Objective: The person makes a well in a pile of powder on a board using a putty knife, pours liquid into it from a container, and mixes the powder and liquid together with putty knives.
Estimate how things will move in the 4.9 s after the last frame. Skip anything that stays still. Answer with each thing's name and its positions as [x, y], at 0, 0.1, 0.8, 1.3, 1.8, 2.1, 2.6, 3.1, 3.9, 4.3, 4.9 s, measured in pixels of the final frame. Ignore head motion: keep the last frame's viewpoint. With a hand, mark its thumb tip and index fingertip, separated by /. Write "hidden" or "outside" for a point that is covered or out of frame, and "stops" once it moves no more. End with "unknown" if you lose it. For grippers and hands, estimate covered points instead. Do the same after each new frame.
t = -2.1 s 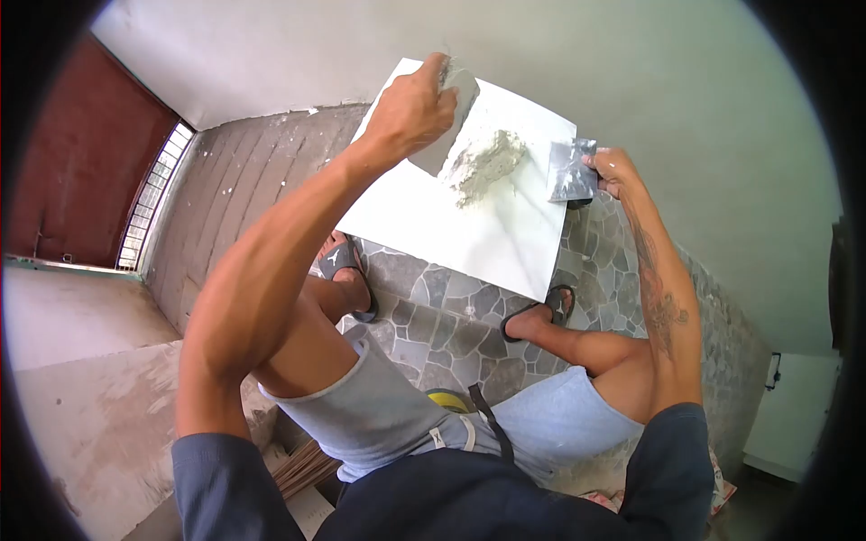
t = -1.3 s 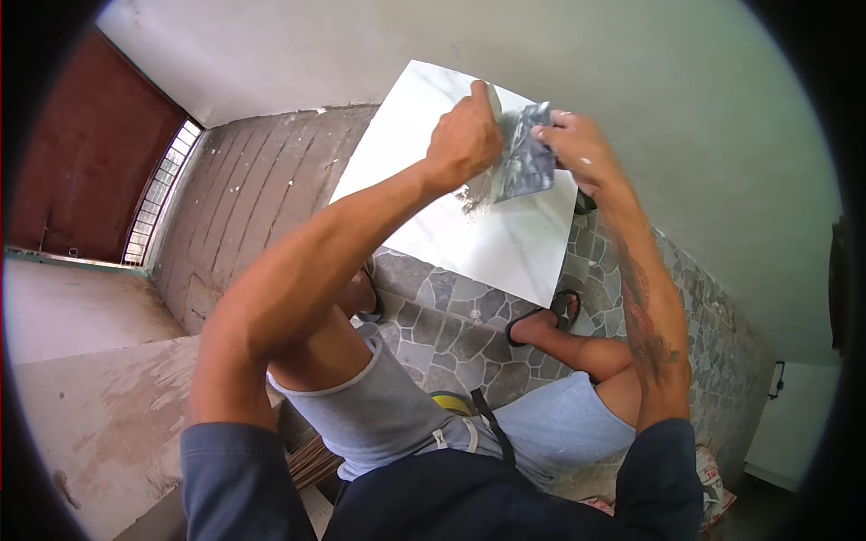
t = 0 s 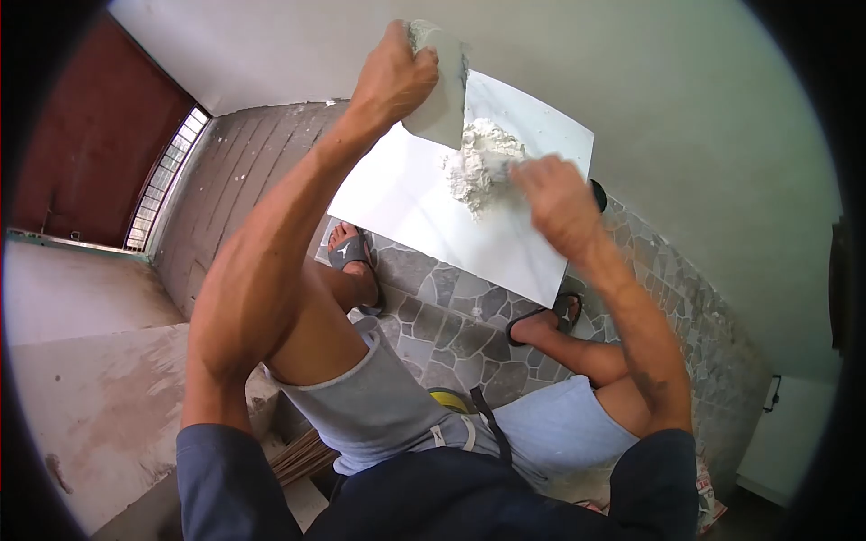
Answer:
large plaster-coated putty knife: [438, 89] [438, 91] [436, 93] [422, 86] [412, 92] [427, 95] [439, 103] [435, 105] [435, 113] [456, 139] [447, 120]
small dark metal putty knife: [503, 168] [512, 200] [488, 176] [494, 186] [502, 165] [523, 176] [512, 171] [513, 157] [560, 212] [552, 229] [552, 229]
left hand: [431, 48]/[411, 40] [431, 49]/[411, 39] [430, 52]/[410, 44] [402, 45]/[381, 30] [386, 47]/[367, 34] [413, 57]/[389, 31] [435, 64]/[416, 52] [431, 65]/[412, 54] [435, 73]/[419, 64] [475, 101]/[452, 84] [453, 91]/[443, 75]
right hand: [527, 194]/[515, 177] [505, 227]/[495, 207] [503, 211]/[495, 192] [488, 209]/[489, 206] [528, 179]/[518, 168] [549, 194]/[536, 181] [540, 185]/[523, 178] [540, 159]/[525, 153] [571, 198]/[575, 186] [607, 196]/[607, 204] [572, 198]/[611, 189]

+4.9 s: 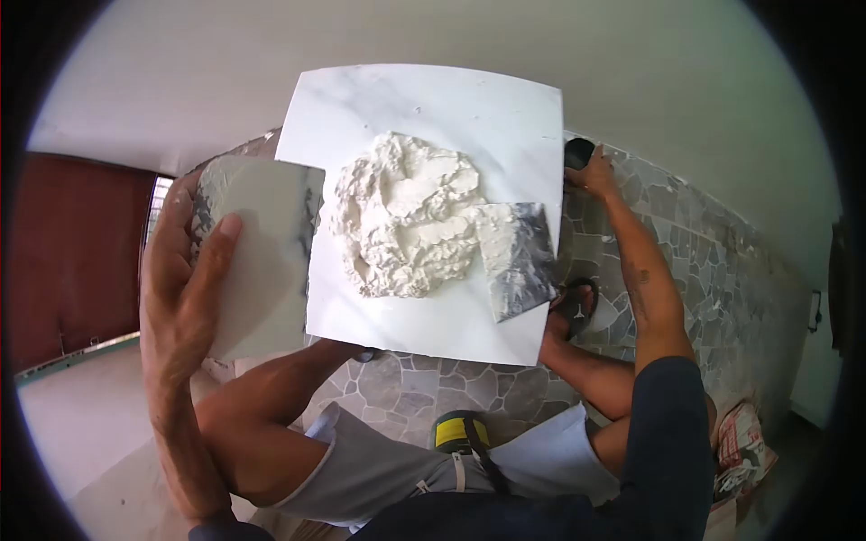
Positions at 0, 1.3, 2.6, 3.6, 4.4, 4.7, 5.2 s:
large plaster-coated putty knife: [254, 257] [236, 242] [212, 261] stops
dark green container with yellow label: [578, 160] [528, 187] [397, 222] [373, 223] [361, 221] [358, 221] [349, 227]
left hand: [232, 219]/[230, 178] [206, 211]/[203, 191] [175, 237]/[178, 217] [177, 240]/[176, 214] [181, 240]/[176, 216] [179, 230]/[176, 210] [182, 242]/[176, 216]
right hand: [558, 170]/[605, 144] [554, 229]/[549, 39] [398, 283]/[343, 113] [373, 277]/[315, 130] [363, 272]/[305, 130] [358, 274]/[302, 135] [343, 288]/[293, 135]

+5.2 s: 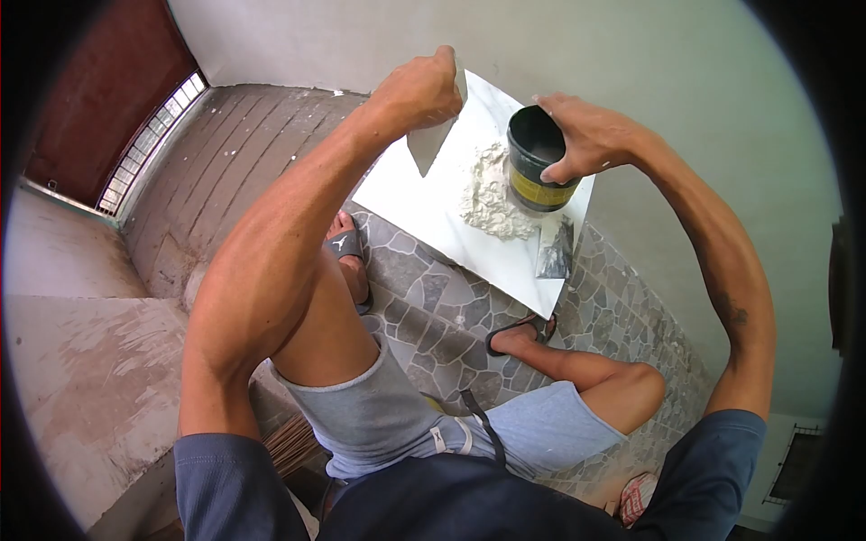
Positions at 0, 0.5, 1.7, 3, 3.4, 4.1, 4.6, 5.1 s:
large plaster-coated putty knife: [436, 118] [444, 119] [486, 107] [517, 148] [503, 135] [550, 170] [541, 162] [510, 121]
small dark metal putty knife: [553, 250] [553, 250] [553, 250] [561, 242] [585, 232] [556, 197] [585, 182] [558, 164]
dark green container with yellow label: [543, 160] [581, 125] [580, 223] [596, 226] stops
left hand: [443, 89]/[436, 74] [453, 92]/[446, 78] [496, 81]/[485, 63] [535, 120]/[522, 96] [520, 106]/[506, 85] [559, 155]/[550, 135] [546, 145]/[536, 130] [516, 87]/[497, 78]
right hand: [556, 176]/[544, 107] [593, 136]/[596, 71] [574, 223]/[604, 219] [578, 235]/[572, 245] [598, 224]/[594, 225] [569, 189]/[565, 194] [601, 181]/[594, 177] [570, 155]/[570, 149]

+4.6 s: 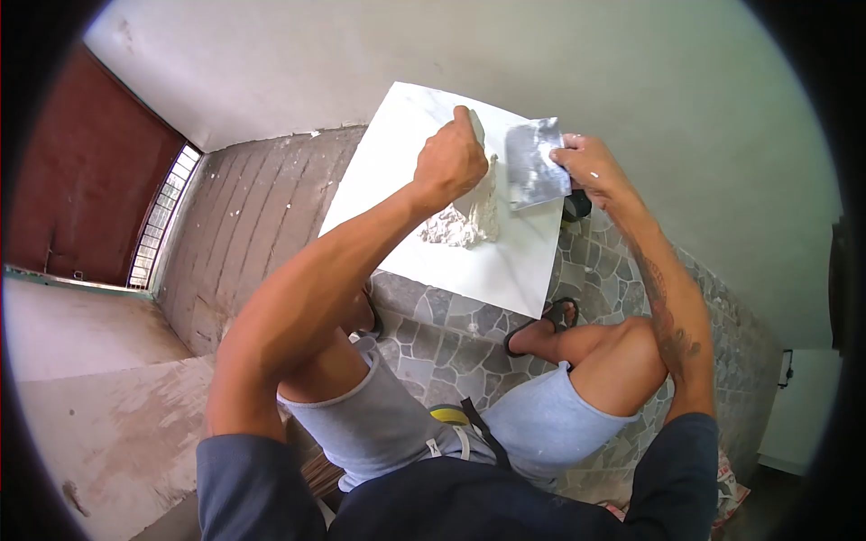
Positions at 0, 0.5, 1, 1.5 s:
large plaster-coated putty knife: [474, 160] [421, 131] [439, 145] [383, 131]
small dark metal putty knife: [536, 162] [524, 146] [497, 157] [467, 189]
left hand: [472, 140]/[460, 127] [411, 96]/[395, 93] [434, 117]/[417, 108] [366, 98]/[351, 93]
right hand: [551, 156]/[546, 154] [531, 134]/[533, 127] [504, 144]/[494, 129] [515, 193]/[496, 188]

